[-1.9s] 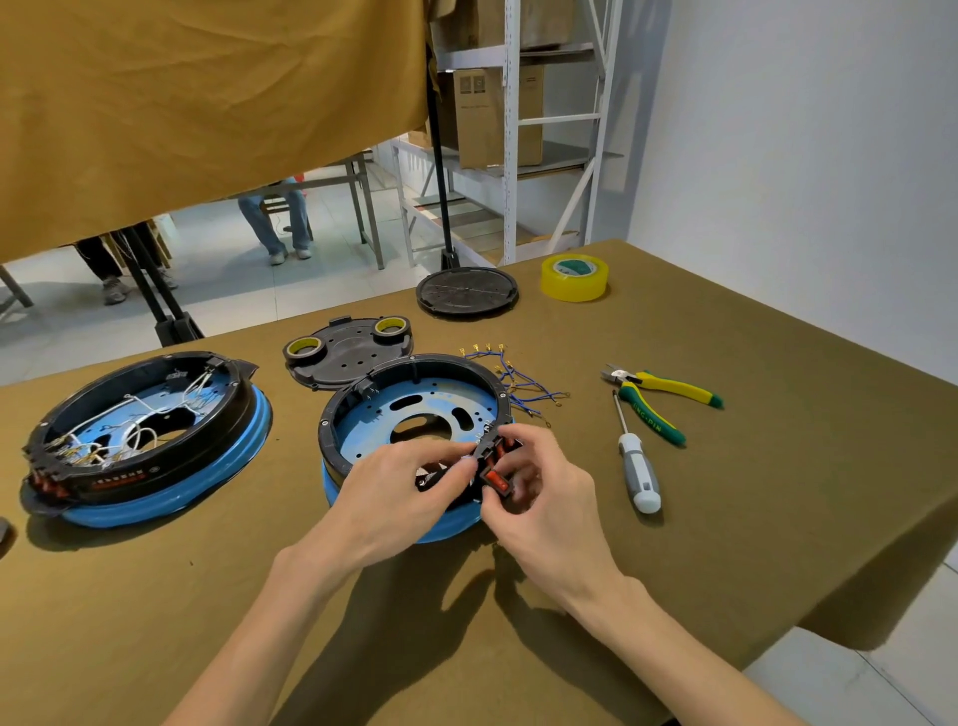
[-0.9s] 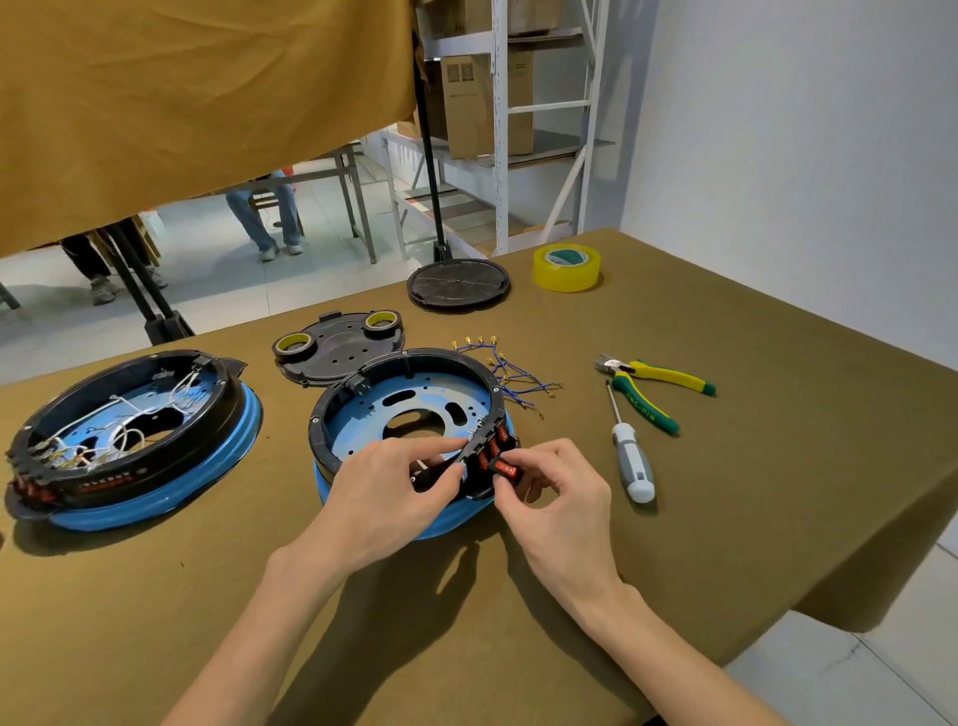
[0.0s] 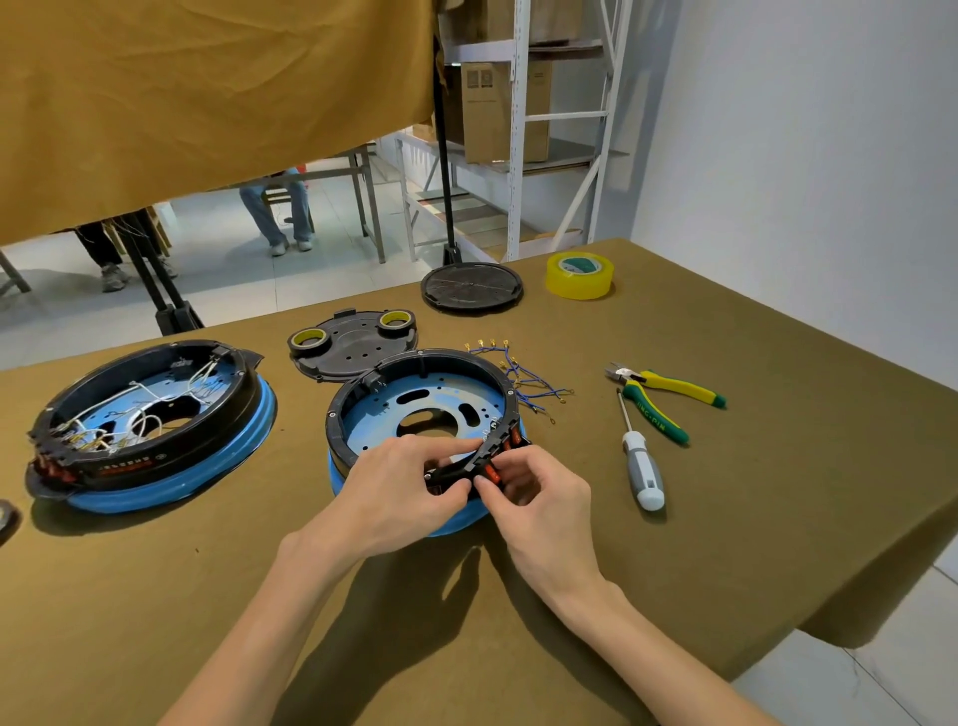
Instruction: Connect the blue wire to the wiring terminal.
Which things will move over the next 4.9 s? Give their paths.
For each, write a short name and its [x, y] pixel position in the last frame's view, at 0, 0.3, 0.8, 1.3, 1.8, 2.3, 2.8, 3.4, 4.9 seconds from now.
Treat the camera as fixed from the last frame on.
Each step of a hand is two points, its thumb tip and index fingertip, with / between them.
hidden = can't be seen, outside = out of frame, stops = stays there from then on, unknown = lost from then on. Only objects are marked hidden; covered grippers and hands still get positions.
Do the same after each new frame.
round black and blue appliance base: [424, 437] [422, 437] [419, 435] [417, 434] [415, 437] [414, 436] [412, 435] [411, 436] [405, 434]
gray and white screwdriver: [639, 458] [639, 458] [639, 458] [630, 429] [573, 423] [560, 430] [558, 427] [565, 421] [547, 422]
small red and black switch: [491, 473] [492, 469] [487, 470] [488, 464] [486, 462] [488, 463] hidden hidden [467, 458]
left hand: [470, 471]/[486, 429] [487, 460]/[481, 427] [480, 444]/[465, 456] [477, 441]/[461, 463] [478, 449]/[430, 461] [484, 437]/[441, 463] [489, 437]/[443, 464] [486, 437]/[443, 468] [443, 413]/[434, 448]
right hand: [479, 478]/[487, 461] [484, 484]/[480, 462] [482, 482]/[482, 461] [608, 444]/[641, 437] [557, 393]/[558, 406] [546, 403]/[542, 413] [556, 398]/[549, 418] [556, 390]/[538, 416] [551, 381]/[522, 407]

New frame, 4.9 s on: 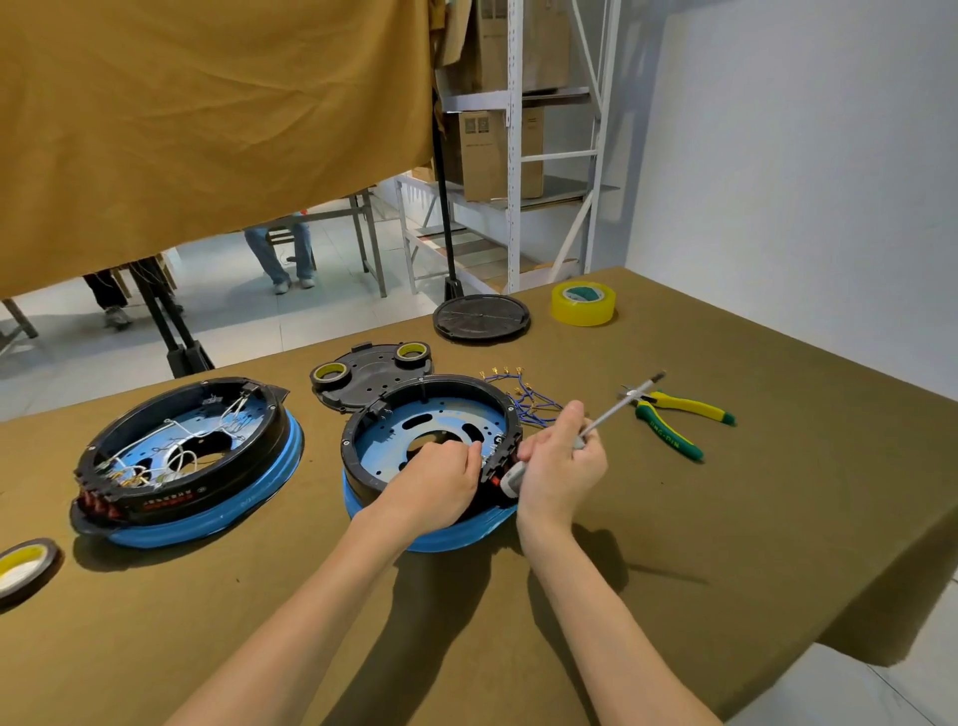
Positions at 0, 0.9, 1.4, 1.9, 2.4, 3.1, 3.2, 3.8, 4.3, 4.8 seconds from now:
round black and blue appliance base: [433, 460] [431, 459] [436, 460] [454, 476] [471, 490] [471, 492] [471, 497] [470, 490] [470, 501] [475, 511]
gray and white screwdriver: [572, 442] [570, 431] [615, 451] [617, 447] [621, 440] stops
left hand: [469, 437]/[460, 472] [477, 446]/[467, 469] [499, 464]/[477, 444] [518, 498]/[490, 465] [523, 525]/[490, 506] [508, 534]/[482, 507] [495, 521]/[476, 513] [406, 429]/[405, 408] [417, 432]/[432, 393] [415, 443]/[415, 404]
right hand: [573, 403]/[546, 429] [568, 400]/[546, 430] [595, 447]/[603, 438] [509, 486]/[511, 469] [521, 518]/[542, 492] [510, 530]/[552, 498] [507, 541]/[544, 504] [479, 400]/[483, 387] [457, 423]/[460, 400] [529, 413]/[524, 403]

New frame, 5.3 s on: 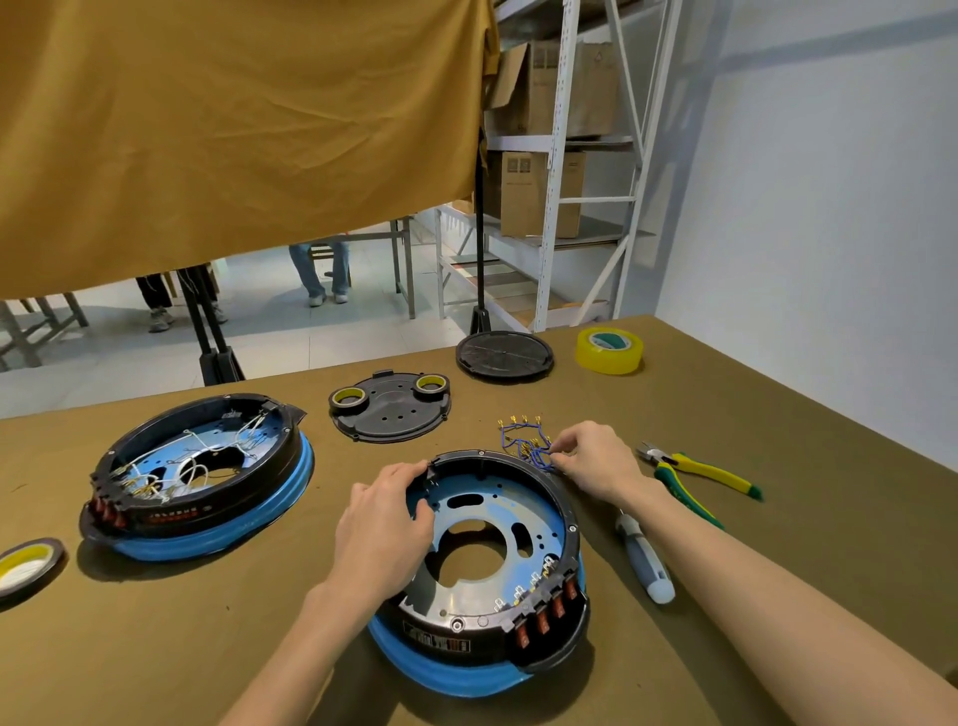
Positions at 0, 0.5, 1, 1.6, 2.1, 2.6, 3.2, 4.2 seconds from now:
round black and blue appliance base: [476, 569] [477, 569] [476, 568] [477, 568] [476, 568] [476, 568] [476, 568] [488, 588]
blue wire with brass terminals: [524, 434] [524, 434] [516, 431] [529, 382] [515, 360] [497, 398] [479, 472] [544, 568]
left hand: [421, 489]/[418, 446] [423, 490]/[419, 446] [422, 489]/[420, 448] [422, 489]/[419, 446] [421, 457]/[416, 432] [462, 407]/[470, 404] [460, 492]/[467, 475] [524, 534]/[528, 522]
right hand: [552, 452]/[550, 454] [556, 424]/[554, 426] [511, 431]/[533, 451] [536, 380]/[534, 401] [550, 382]/[549, 396] [518, 436]/[504, 450] [514, 446]/[504, 429] [502, 470]/[491, 468]

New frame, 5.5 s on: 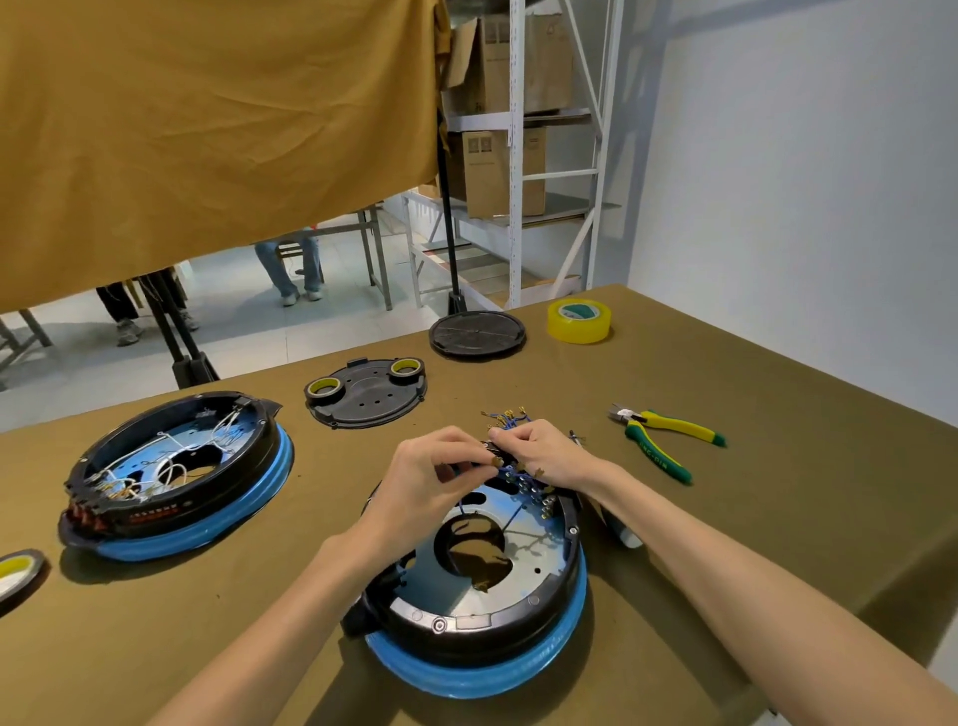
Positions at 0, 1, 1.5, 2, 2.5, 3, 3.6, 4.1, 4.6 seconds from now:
blue wire with brass terminals: [512, 482] [477, 471] [461, 419] [497, 539] [514, 522] [525, 518] [527, 515] [494, 516] [494, 516]
left hand: [490, 472]/[499, 459] [476, 453]/[482, 442] [438, 389]/[457, 392] [488, 499]/[484, 511] [499, 479]/[494, 490] [503, 479]/[501, 488] [498, 476]/[486, 495] [474, 464]/[479, 432] [411, 471]/[403, 444]
right hand: [492, 427]/[515, 469] [494, 434]/[506, 478] [494, 431]/[519, 472] [490, 429]/[527, 452] [492, 429]/[506, 468] [492, 431]/[507, 469] [476, 436]/[479, 472] [517, 494]/[510, 470] [508, 485]/[487, 438]

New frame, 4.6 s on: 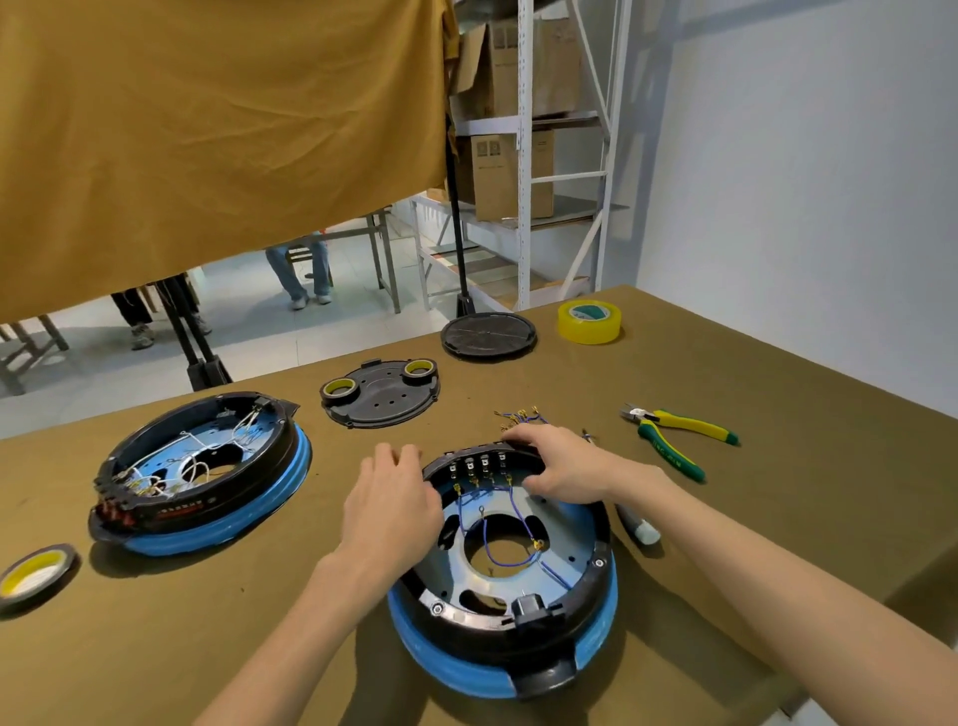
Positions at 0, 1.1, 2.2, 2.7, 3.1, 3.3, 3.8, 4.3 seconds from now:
blue wire with brass terminals: [494, 506] [482, 525] [454, 497] stops
left hand: [429, 469]/[420, 442] [454, 459]/[477, 444] [431, 459]/[446, 435] [430, 460]/[447, 438] stops
right hand: [523, 482]/[502, 437] [483, 478]/[498, 474] [471, 477]/[470, 490] stops

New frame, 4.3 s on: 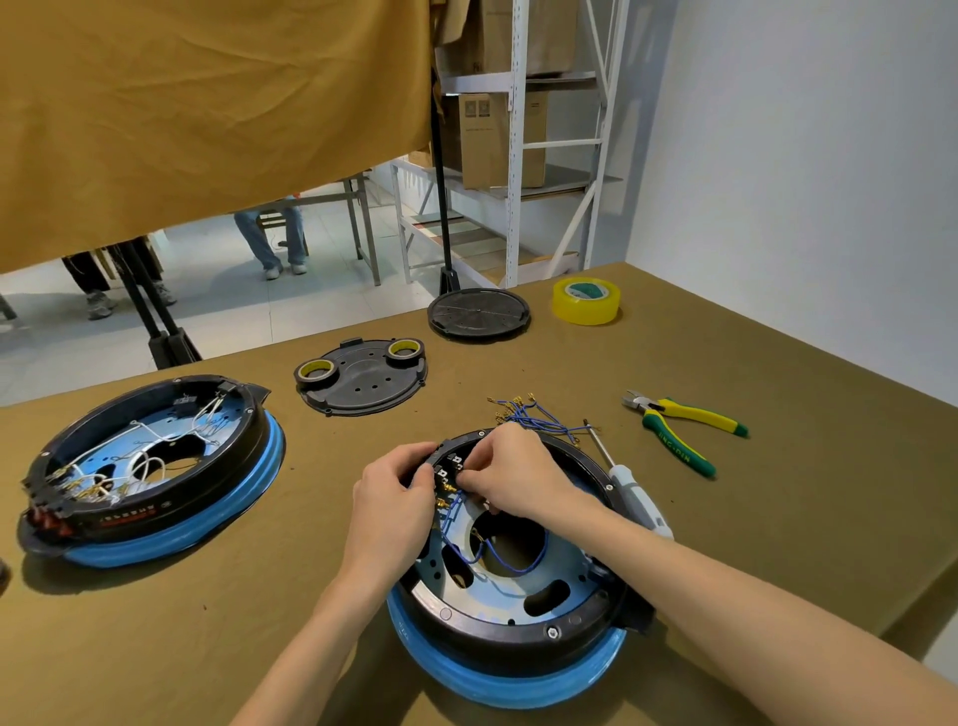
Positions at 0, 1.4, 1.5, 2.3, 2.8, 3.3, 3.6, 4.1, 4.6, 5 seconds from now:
left hand: [421, 461]/[438, 438] [421, 463]/[433, 439] [421, 463]/[434, 442] [421, 460]/[421, 453] [423, 461]/[423, 457] [423, 464]/[425, 457] [422, 462]/[428, 456] [420, 460]/[439, 441] stops
right hand: [461, 474]/[464, 486] [443, 485]/[447, 493] [450, 483]/[449, 489] [455, 484]/[456, 491] [446, 479]/[450, 486] [446, 475]/[456, 488] [450, 482]/[455, 496] [464, 473]/[465, 484] stops

